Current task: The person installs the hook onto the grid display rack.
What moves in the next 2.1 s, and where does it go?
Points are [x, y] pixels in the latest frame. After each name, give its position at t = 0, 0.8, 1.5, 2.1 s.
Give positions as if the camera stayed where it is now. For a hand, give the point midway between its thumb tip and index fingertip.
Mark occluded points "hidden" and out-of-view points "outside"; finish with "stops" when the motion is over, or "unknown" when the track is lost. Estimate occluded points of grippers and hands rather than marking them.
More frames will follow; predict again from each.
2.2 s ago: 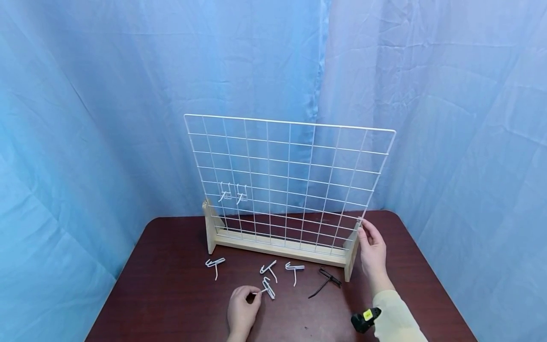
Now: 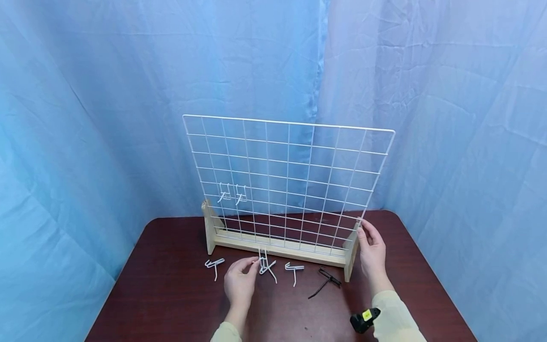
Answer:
white metal hook: [263, 261] [261, 230] [259, 208] [257, 196]
left hand: [262, 257] [259, 231] [259, 210] [259, 197]

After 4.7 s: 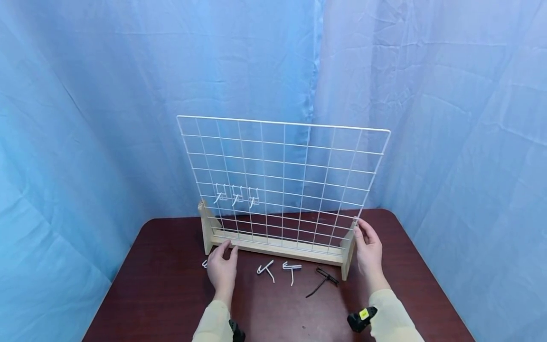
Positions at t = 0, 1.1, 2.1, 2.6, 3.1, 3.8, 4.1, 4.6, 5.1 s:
white metal hook: [205, 264] [205, 264] [205, 264] [205, 264] [214, 265] [225, 268] stops
left hand: [238, 243] [221, 263] [217, 272] [218, 272] [219, 273] [223, 275] [226, 274] stops

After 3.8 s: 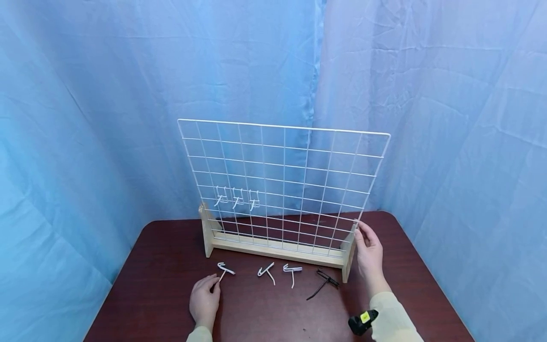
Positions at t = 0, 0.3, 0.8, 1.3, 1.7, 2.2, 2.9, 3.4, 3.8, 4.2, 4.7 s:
white metal hook: [226, 271] [227, 271] [226, 270] [229, 272] [231, 272] [237, 274] [237, 276] [243, 272] [251, 261] [256, 251] [265, 233]
left hand: [223, 278] [227, 277] [228, 276] [228, 278] [229, 276] [235, 271] [240, 267] [244, 262] [250, 252] [255, 244] [263, 230]

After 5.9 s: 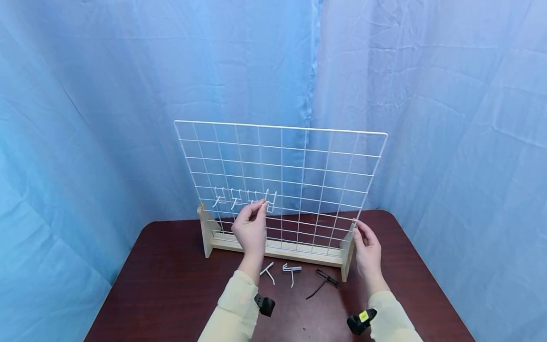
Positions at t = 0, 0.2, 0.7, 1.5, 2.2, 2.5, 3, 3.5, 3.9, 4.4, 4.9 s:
left hand: [270, 201] [271, 199] [271, 198] [274, 210] [274, 228] [274, 240] [275, 257] [272, 269] [268, 272] stops

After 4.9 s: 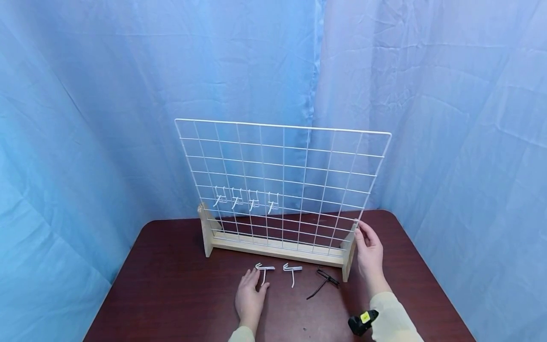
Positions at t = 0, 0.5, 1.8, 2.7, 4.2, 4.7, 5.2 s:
white metal hook: [266, 270] [266, 270] [267, 270] [269, 270] [272, 267] [273, 270] [277, 273]
left hand: [268, 275] [269, 277] [266, 280] [267, 269] [273, 257] [275, 258] [279, 261]

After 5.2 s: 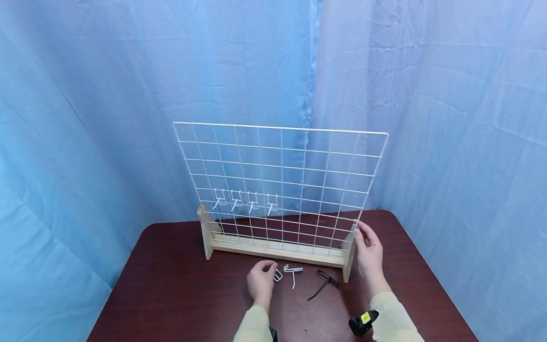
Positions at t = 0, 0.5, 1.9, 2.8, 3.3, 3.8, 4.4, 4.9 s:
white metal hook: [278, 275] [282, 267] [291, 248] [290, 220] [292, 208] [292, 202] [292, 207] [291, 207]
left hand: [280, 262] [283, 256] [291, 242] [289, 218] [291, 206] [292, 200] [293, 209] [294, 221]

